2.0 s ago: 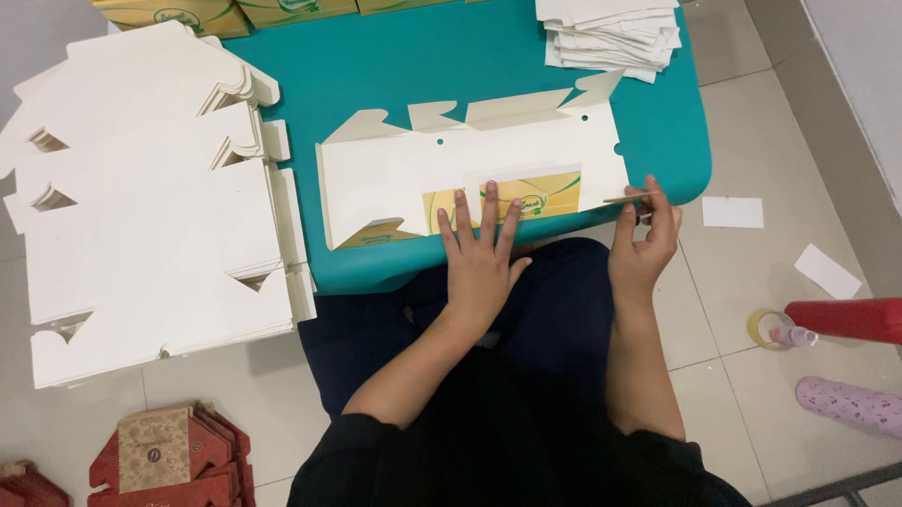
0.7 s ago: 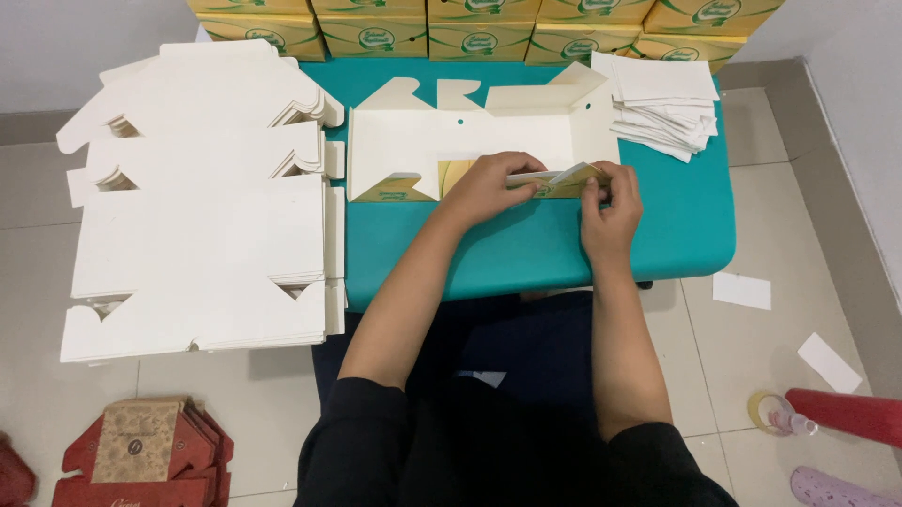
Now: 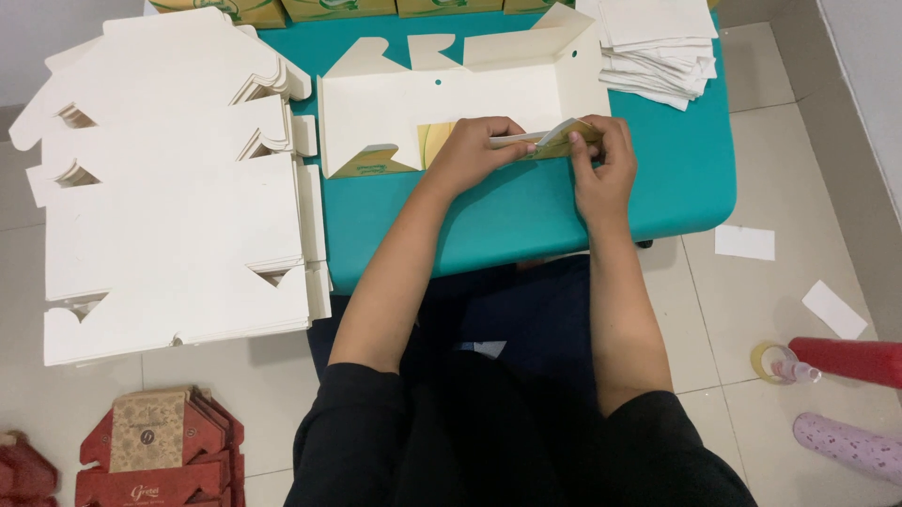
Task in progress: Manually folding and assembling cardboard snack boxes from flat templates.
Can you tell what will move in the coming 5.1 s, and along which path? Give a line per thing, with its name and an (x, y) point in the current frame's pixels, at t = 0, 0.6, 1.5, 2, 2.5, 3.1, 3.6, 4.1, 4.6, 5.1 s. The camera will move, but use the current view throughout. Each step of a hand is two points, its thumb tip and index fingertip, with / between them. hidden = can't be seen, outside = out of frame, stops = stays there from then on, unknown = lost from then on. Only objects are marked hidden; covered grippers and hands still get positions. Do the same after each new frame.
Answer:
yellow and white snack box: (465, 106) (460, 102) (448, 103) (449, 100) (452, 98) (467, 91) (466, 87) (453, 102) (462, 115) (455, 112)
left hand: (527, 151)/(526, 147) (530, 151)/(528, 145) (528, 147)/(529, 123) (436, 173)/(403, 136) (445, 155)/(438, 145) (496, 145)/(498, 131) (491, 146)/(495, 129) (490, 154)/(503, 147) (418, 157)/(420, 133) (516, 197)/(501, 178)
right hand: (578, 129)/(578, 120) (572, 132)/(566, 118) (538, 147)/(540, 113) (538, 139)/(540, 109) (540, 139)/(546, 104) (538, 140)/(542, 107) (533, 146)/(543, 127) (592, 131)/(607, 89) (595, 119)/(561, 123) (533, 161)/(548, 118)

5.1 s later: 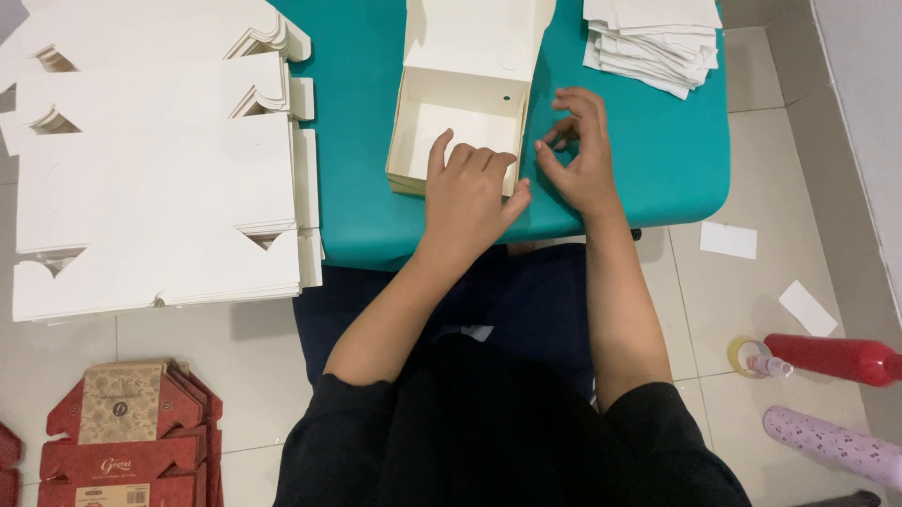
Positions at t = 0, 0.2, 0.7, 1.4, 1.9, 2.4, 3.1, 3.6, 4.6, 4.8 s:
yellow and white snack box: (465, 87) (473, 77) (497, 74) (507, 79) (504, 78) (506, 82) (508, 82) (505, 82) (486, 80) (486, 80)
left hand: (519, 179)/(506, 159) (493, 173)/(492, 159) (477, 155)/(477, 147) (480, 157)/(475, 150) (480, 159)/(475, 153) (466, 148)/(455, 142) (465, 149)/(464, 150) (480, 154)/(477, 151) (440, 150)/(436, 97) (421, 147)/(427, 110)
right hand: (537, 147)/(556, 102) (531, 148)/(526, 116) (531, 138)/(532, 130) (516, 142)/(516, 125) (507, 149)/(503, 139) (505, 154)/(507, 137) (508, 152)/(511, 138) (503, 155)/(500, 132) (582, 89)/(584, 54) (649, 21)/outside

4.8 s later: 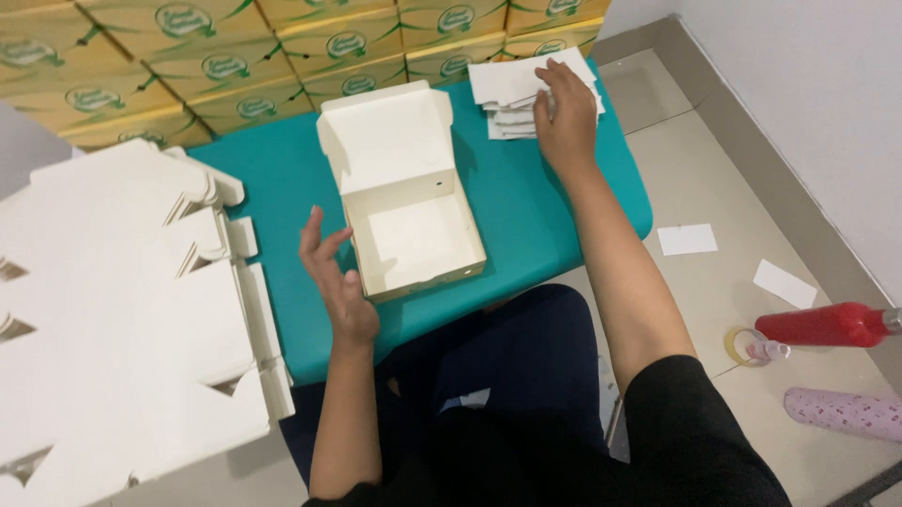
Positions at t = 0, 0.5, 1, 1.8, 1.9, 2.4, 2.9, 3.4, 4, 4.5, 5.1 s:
yellow and white snack box: (402, 194) (402, 194) (402, 194) (402, 194) (402, 194) (402, 194) (400, 197) (414, 178) (419, 139) (427, 155) (431, 146)
white paper liner: (543, 76) (544, 71) (536, 69) (546, 72) (569, 62) (464, 139) (407, 239) (421, 220) (421, 220) hidden hidden
left hand: (352, 268)/(355, 229) (352, 268)/(360, 233) (350, 275)/(359, 234) (347, 275)/(359, 234) (342, 271)/(357, 232) (327, 259)/(356, 227) (327, 260)/(356, 236) (318, 174)/(331, 157) (365, 140)/(341, 93) (381, 161)/(348, 99) (388, 159)/(368, 100)
right hand: (542, 98)/(540, 74) (512, 104)/(508, 88) (520, 92)/(515, 87) (555, 88)/(545, 83) (601, 80)/(576, 80) (474, 139)/(465, 150) (383, 231)/(411, 242) (486, 79)/(472, 87) (482, 92)/(468, 55) (484, 150)/(467, 97) (470, 157)/(482, 87)

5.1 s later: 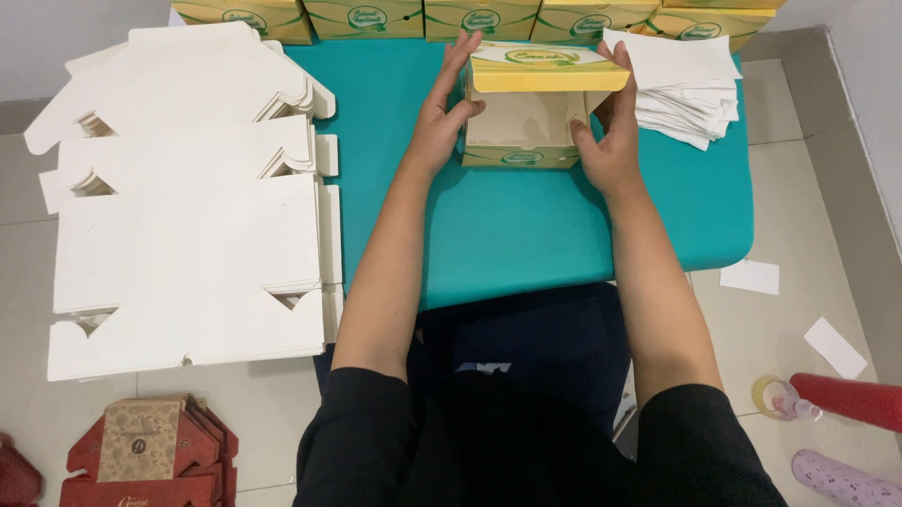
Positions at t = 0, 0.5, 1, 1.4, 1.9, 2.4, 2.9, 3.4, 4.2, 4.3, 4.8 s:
yellow and white snack box: (533, 107) (527, 105) (521, 106) (525, 104) (521, 100) (517, 85) (519, 85) (519, 80) (496, 64) (468, 53) outside
left hand: (477, 111)/(477, 39) (448, 78)/(456, 33) (448, 71)/(448, 40) (458, 75)/(451, 35) (467, 93)/(456, 37) (473, 86)/(446, 40) (492, 102)/(450, 41) (464, 121)/(436, 39) (468, 69)/(442, 76) (472, 85)/(408, 76) outside
right hand: (573, 128)/(618, 49) (609, 103)/(611, 55) (602, 98)/(596, 65) (596, 112)/(587, 63) (585, 112)/(580, 72) (572, 105)/(572, 64) (576, 107)/(579, 64) (580, 113)/(593, 46) (534, 89)/(560, 45) (516, 87)/(551, 28) outside

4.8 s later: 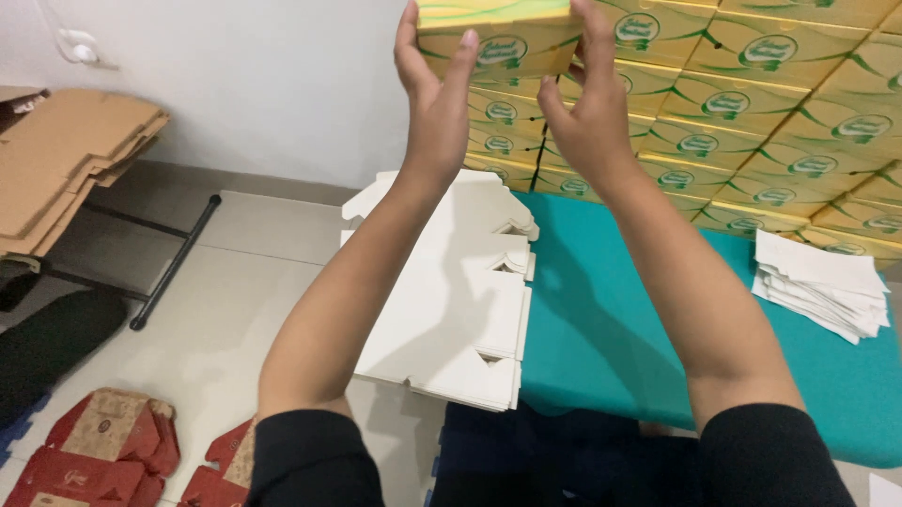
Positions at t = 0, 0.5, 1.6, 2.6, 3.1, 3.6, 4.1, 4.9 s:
yellow and white snack box: (496, 39) outside hidden hidden hidden hidden hidden hidden
flat snack box template: (440, 282) (440, 282) (415, 262) (427, 265) (582, 310) (661, 314) (656, 307) (650, 301)
left hand: (468, 51)/(413, 7) outside (305, 355)/(311, 306) (420, 395)/(431, 369) (411, 372)/(408, 342) (612, 488)/(640, 462) (633, 462)/(662, 424) (616, 429)/(627, 370)
right hand: (548, 85)/(575, 9) outside (442, 384)/(434, 348) (466, 355)/(448, 336) (664, 407)/(646, 397) (714, 415)/(697, 412) (680, 379)/(728, 353) (701, 411)/(718, 370)

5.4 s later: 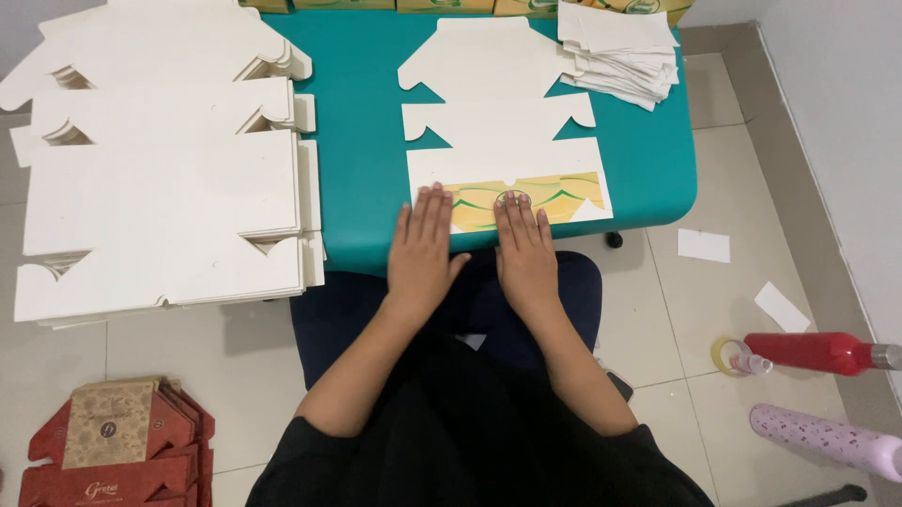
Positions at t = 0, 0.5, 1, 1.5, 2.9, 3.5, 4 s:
flat snack box template: (500, 130) (498, 124) (479, 166) (485, 164) stops
left hand: (468, 259)/(447, 194) (451, 244)/(427, 192) (475, 307)/(484, 300) (496, 273)/(502, 216) (449, 277)/(443, 214) (456, 267)/(435, 214) (440, 228)/(379, 177)
right hand: (504, 242)/(497, 201) (554, 220)/(549, 176) (567, 237)/(545, 206) (507, 160)/(517, 131) (537, 219)/(532, 193) (446, 246)/(446, 209) (516, 233)/(525, 207)

